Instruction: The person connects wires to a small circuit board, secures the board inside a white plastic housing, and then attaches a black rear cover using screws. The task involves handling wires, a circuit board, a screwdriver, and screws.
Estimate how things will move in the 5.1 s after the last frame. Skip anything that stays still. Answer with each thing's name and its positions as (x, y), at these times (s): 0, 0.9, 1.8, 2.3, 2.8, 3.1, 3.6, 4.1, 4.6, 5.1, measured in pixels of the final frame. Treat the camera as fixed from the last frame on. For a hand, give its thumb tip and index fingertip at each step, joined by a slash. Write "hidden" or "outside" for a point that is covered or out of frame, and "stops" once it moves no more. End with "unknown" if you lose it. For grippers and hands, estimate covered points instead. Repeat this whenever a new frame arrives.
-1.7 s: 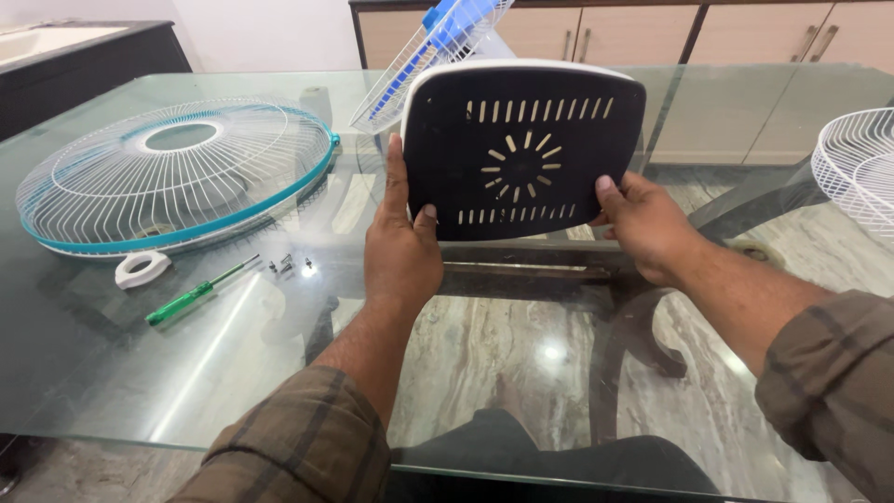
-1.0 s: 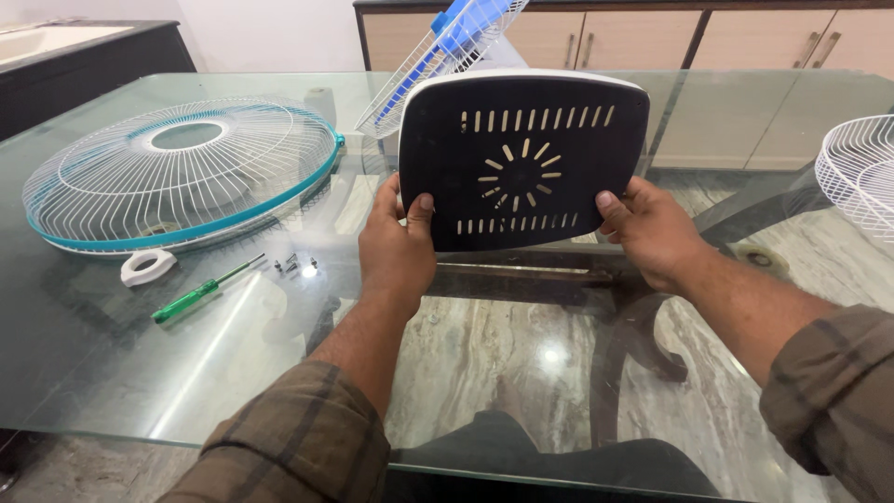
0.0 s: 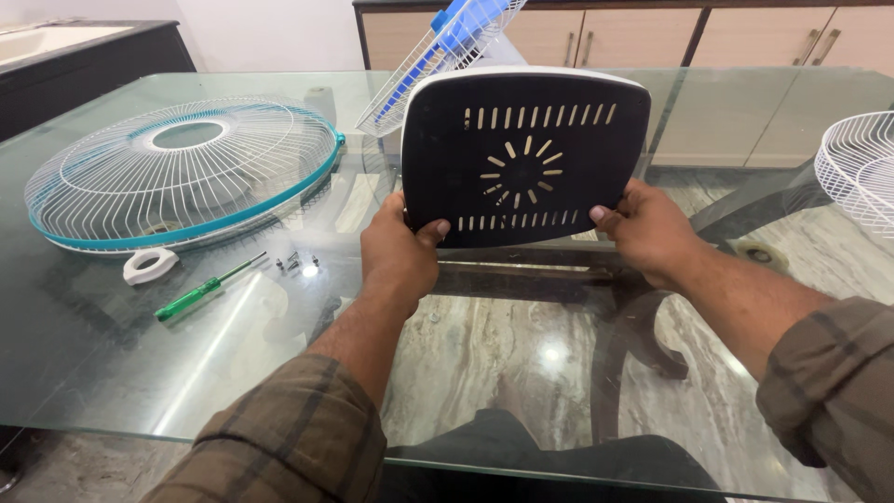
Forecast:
black vented plastic cover: (522, 159) (520, 147) (518, 155) (514, 159) (494, 164) stops
left hand: (442, 225)/(423, 202) (429, 90)/(425, 93) (454, 182)/(418, 151) (433, 229)/(416, 209) (406, 256)/(387, 230) (343, 280)/(332, 272) (305, 305)/(294, 298) (339, 262)/(300, 231) (368, 287)/(330, 252) (401, 304)/(385, 262)
right hand: (590, 210)/(583, 197) (609, 95)/(599, 99) (568, 198)/(583, 166) (575, 223)/(592, 205) (545, 258)/(576, 270) (498, 265)/(502, 261) (406, 304)/(415, 296) (408, 303)/(420, 303) (407, 303)/(412, 274) (415, 311)/(414, 253)

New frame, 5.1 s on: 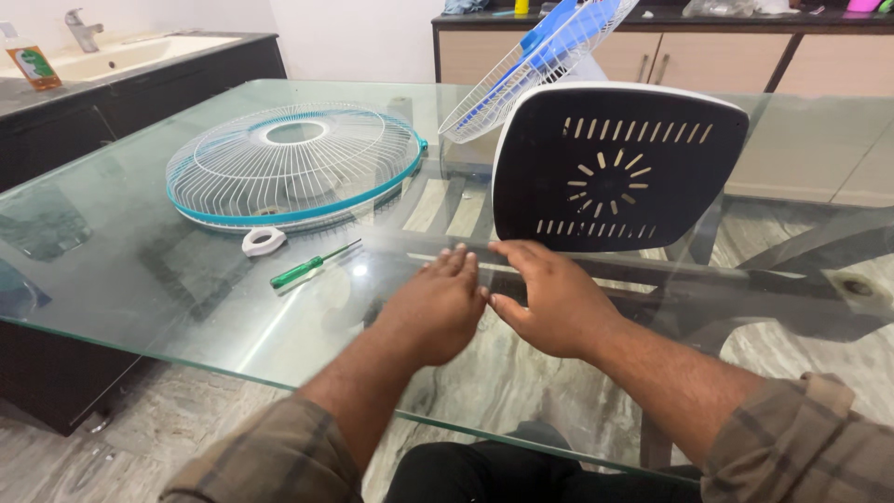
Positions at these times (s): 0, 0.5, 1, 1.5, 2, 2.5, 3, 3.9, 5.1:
left hand: (482, 294)/(467, 254) (587, 317)/(532, 269) (630, 311)/(580, 250) (515, 272)/(509, 268) stops
right hand: (498, 301)/(499, 248) (554, 308)/(538, 269) (607, 308)/(606, 256) (563, 312)/(553, 253) (602, 313)/(619, 257) (727, 272)/(760, 230) (834, 253)/(831, 247) (749, 280)/(744, 275) (757, 286)/(736, 276)

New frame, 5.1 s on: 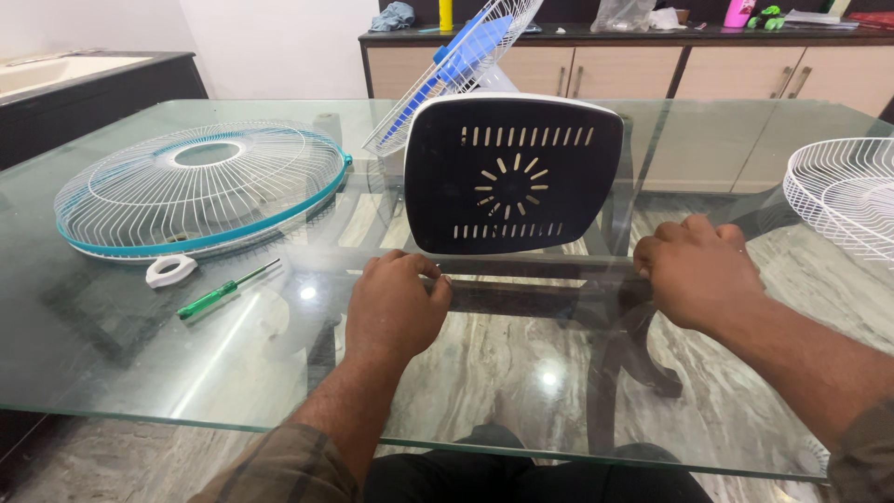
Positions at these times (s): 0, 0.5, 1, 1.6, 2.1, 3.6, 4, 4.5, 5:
green-handled screwdriver: (228, 288) (228, 288) (228, 288) (228, 288) (228, 288) (228, 288) (228, 288) (279, 286) (507, 293)
small silver screw: hidden hidden (514, 283) (474, 281) (430, 252) (424, 248) stops
left hand: (443, 281)/(434, 281) (441, 280)/(432, 280) (473, 295)/(458, 287) (471, 296)/(465, 292) (429, 258)/(423, 259) (424, 248)/(418, 263) (400, 250)/(389, 246) (274, 310)/(276, 296) (500, 299)/(505, 299)
right hand: (660, 277)/(643, 269) (656, 287)/(624, 277) (525, 285)/(509, 284) (480, 282)/(476, 283) (532, 272)/(538, 265) (527, 278)/(535, 277) (526, 277)/(534, 274) (524, 283)/(532, 281) (521, 293)/(528, 287)

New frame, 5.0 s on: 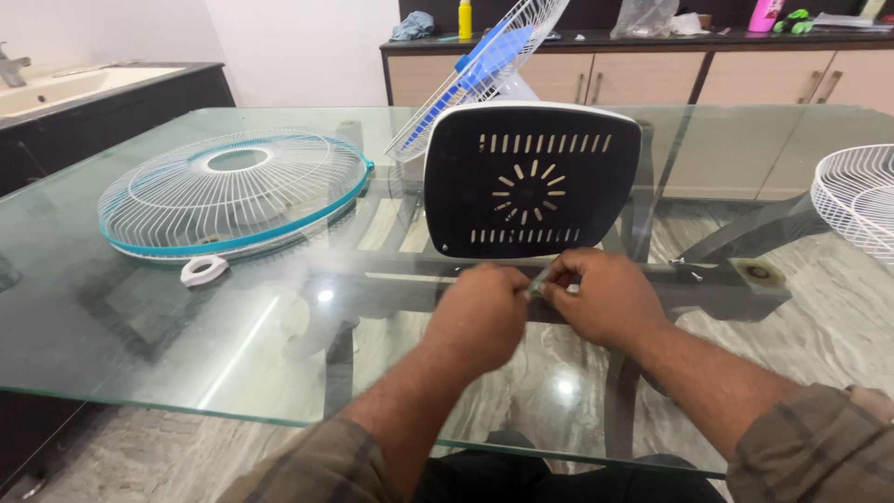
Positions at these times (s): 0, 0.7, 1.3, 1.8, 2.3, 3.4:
green-handled screwdriver: (532, 286) (464, 297) (463, 289) stops
left hand: (525, 295)/(528, 295) (457, 273)/(434, 240) (461, 273)/(434, 256) (463, 270)/(433, 254) (472, 268)/(448, 261) (450, 272)/(449, 264)
right hand: (545, 290)/(552, 285) (477, 312)/(480, 288) (463, 301)/(462, 308) (465, 298)/(461, 309) (464, 292)/(460, 307) (471, 286)/(462, 301)

